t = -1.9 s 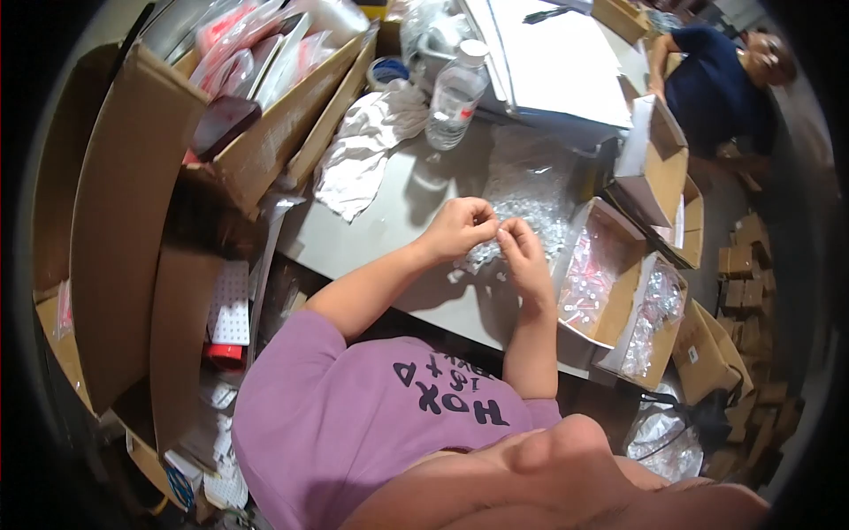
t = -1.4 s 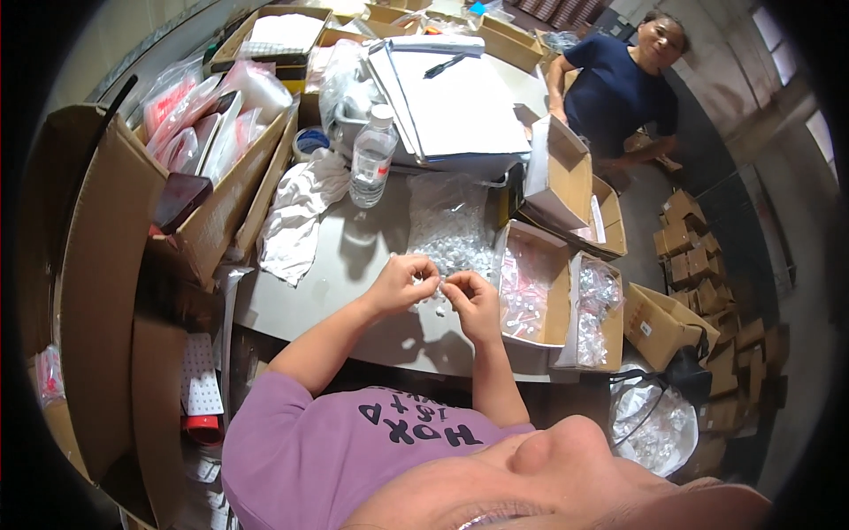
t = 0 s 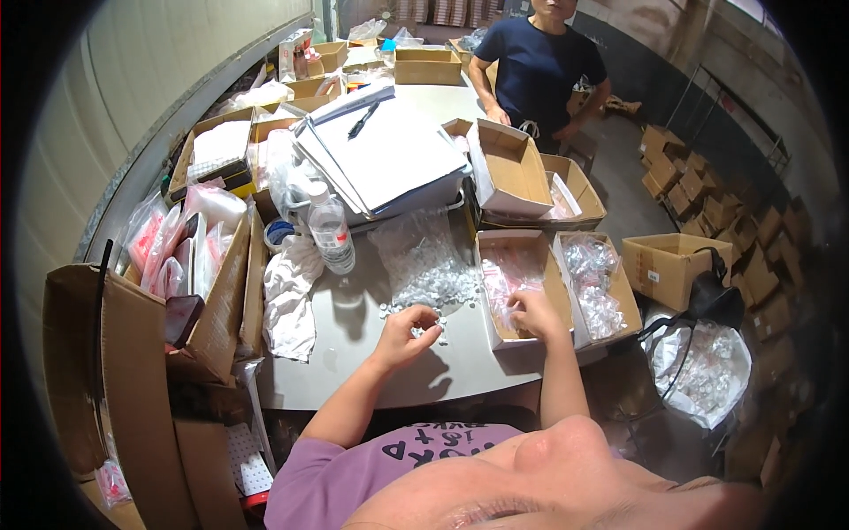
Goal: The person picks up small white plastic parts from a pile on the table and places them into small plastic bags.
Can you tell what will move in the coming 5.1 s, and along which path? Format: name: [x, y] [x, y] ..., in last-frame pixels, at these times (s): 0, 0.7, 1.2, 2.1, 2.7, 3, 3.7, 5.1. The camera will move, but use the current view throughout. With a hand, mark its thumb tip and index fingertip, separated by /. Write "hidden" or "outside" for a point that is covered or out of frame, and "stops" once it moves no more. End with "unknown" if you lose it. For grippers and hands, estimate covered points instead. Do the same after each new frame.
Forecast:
small clear zip bag: [512, 306] [532, 285] [441, 320] [411, 301] [404, 297] [412, 307] [414, 307] [434, 321]
left hand: [438, 329]/[434, 318] [437, 328]/[432, 317] [439, 326]/[440, 323] [407, 294]/[411, 289] [397, 290]/[401, 286] [406, 298]/[406, 297] [417, 299]/[410, 297] [440, 323]/[428, 321]
right hand: [507, 319]/[512, 308] [531, 288]/[534, 288] [445, 316]/[448, 315] [430, 355]/[431, 323] [417, 335]/[413, 317] [417, 327]/[420, 316] [422, 321]/[429, 317] [435, 291]/[435, 294]

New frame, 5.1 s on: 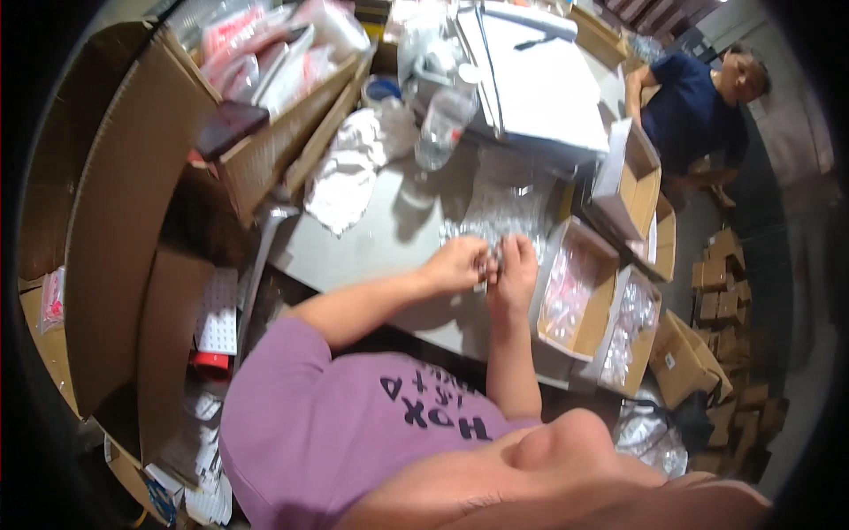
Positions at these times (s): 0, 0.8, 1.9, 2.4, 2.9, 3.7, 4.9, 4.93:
small clear zip bag: [484, 265] [485, 260] [481, 258] [482, 259] [484, 264] [491, 271] [536, 304] [554, 307]
handful of small white plastic parts: [499, 253] [500, 252] hidden [482, 261] [484, 269] [489, 277] [533, 303] [551, 308]
left hand: [488, 270]/[479, 262] [490, 269]/[481, 265] [489, 272]/[491, 261] [491, 276]/[493, 267] [482, 284]/[498, 261] [491, 263]/[488, 268] [474, 262]/[474, 265] [475, 261]/[475, 264]
right hand: [510, 242]/[506, 243] [514, 231]/[508, 234] [545, 244]/[521, 235] [520, 241]/[504, 237] [496, 262]/[497, 247] [495, 268]/[497, 271] [542, 304]/[544, 312] [561, 312]/[562, 320]

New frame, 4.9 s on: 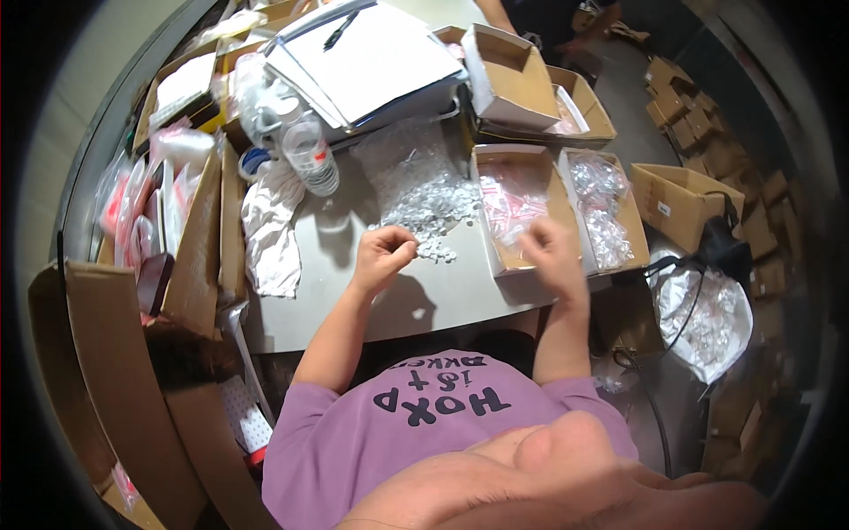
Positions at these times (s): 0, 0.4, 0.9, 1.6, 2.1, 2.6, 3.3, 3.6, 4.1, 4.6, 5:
small clear zip bag: hidden hidden [528, 209] [471, 207] [423, 232] [417, 230] [434, 246] [428, 237] [429, 247] [425, 240] [421, 222]
left hand: [414, 245]/[417, 247] [423, 246]/[423, 225] [430, 251]/[428, 223] [435, 257]/[432, 231] [410, 227]/[410, 222] [408, 227]/[411, 222] [426, 245]/[427, 244] [423, 236]/[425, 235] [425, 240]/[422, 246] [421, 236]/[423, 237] [413, 230]/[415, 223]
right hand: [520, 238]/[528, 245] [547, 224]/[558, 218] [526, 219]/[527, 209] [477, 206]/[476, 204] [437, 232]/[433, 231] [430, 274]/[432, 236] [424, 257]/[429, 242] [425, 244]/[433, 239] [430, 237]/[434, 232] [433, 225]/[436, 222] [444, 202]/[437, 208]

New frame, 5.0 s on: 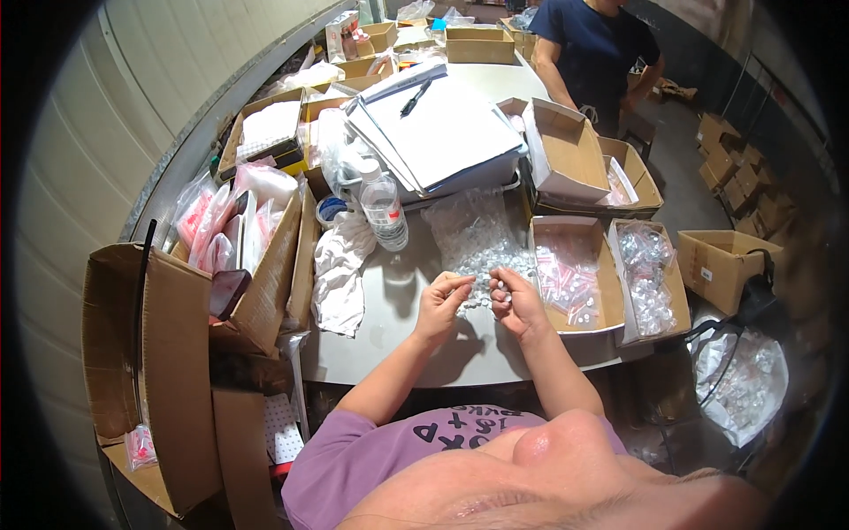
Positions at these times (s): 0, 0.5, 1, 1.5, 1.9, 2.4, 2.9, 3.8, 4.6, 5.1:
small clear zip bag: [478, 285] [470, 288] [470, 289] [471, 298] [469, 293] [472, 304] [477, 294] [488, 305] [484, 311] [498, 313]
handful of small white plastic parts: [503, 293] [504, 292] [503, 301] [494, 302] [499, 303] [496, 314] [508, 295] [481, 301] [483, 314] [499, 317]
left hand: [470, 291]/[472, 285] [465, 282]/[463, 283] [472, 286]/[464, 281] [468, 289]/[455, 297] [469, 288]/[453, 297] [470, 300]/[454, 307] [473, 292]/[460, 298] [495, 318]/[491, 307] [493, 320]/[499, 305] [497, 314]/[496, 310]
right hand: [500, 268]/[493, 273] [506, 267]/[494, 267] [506, 282]/[493, 277] [498, 296]/[488, 279] [499, 288]/[489, 281] [498, 297]/[488, 285] [528, 273]/[502, 262] [503, 289]/[475, 285] [490, 326]/[491, 316] [505, 316]/[506, 311]

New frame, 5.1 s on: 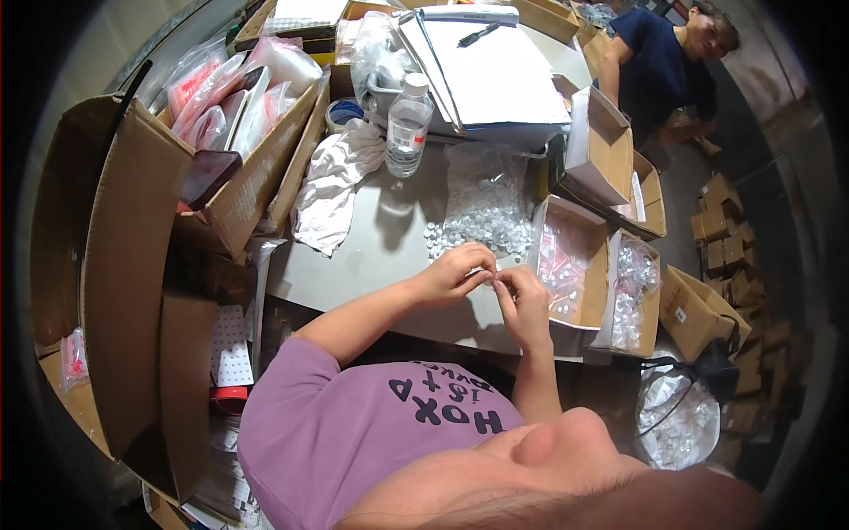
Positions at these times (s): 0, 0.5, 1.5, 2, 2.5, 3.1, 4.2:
small clear zip bag: [491, 277] [606, 289] hidden hidden hidden hidden hidden
small clear zip bag: hidden hidden [569, 297] [490, 272] [510, 335] [485, 358] [484, 234]
handful of small white plastic parts: [491, 281] [605, 290] hidden hidden hidden hidden hidden
left hand: [490, 277]/[490, 274] [481, 267]/[481, 260] [483, 278]/[487, 262] [481, 273]/[485, 267] [504, 336]/[509, 333] [487, 347]/[487, 343] [484, 233]/[475, 232]
right hand: [497, 282]/[499, 278] [605, 293]/[610, 291] [575, 291]/[576, 288] [493, 287]/[498, 273] [483, 280]/[490, 252] [485, 273]/[483, 267] [499, 265]/[498, 253]

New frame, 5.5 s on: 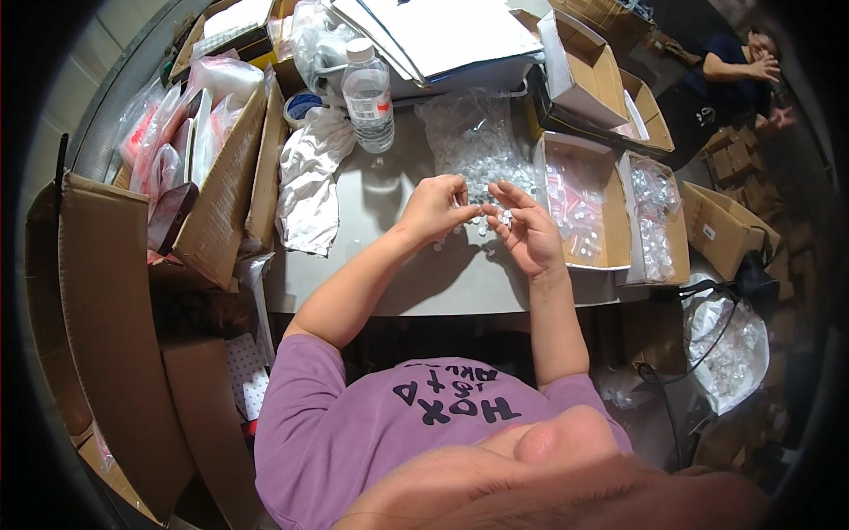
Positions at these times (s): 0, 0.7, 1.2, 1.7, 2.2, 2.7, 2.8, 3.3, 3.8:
small clear zip bag: [480, 212] [455, 197] [434, 195] [448, 188] [437, 175] [441, 163] [442, 164] [435, 166] [453, 161]
handful of small white plastic parts: [505, 219] [463, 188] hidden hidden hidden hidden hidden hidden [453, 165]
left hand: [477, 211]/[457, 203] [472, 215]/[469, 206] [459, 197]/[461, 188] [455, 204]/[454, 181] [435, 197]/[449, 187] [433, 161]/[437, 162] [433, 161]/[438, 163] [422, 157]/[426, 161] [451, 174]/[449, 150]
right hand: [514, 212]/[500, 185] [461, 162]/[450, 165] [438, 178]/[435, 182] [447, 181]/[438, 180] [439, 204]/[438, 197] [449, 171]/[455, 164] [450, 171]/[456, 166] [447, 175]/[455, 173] [471, 157]/[478, 162]

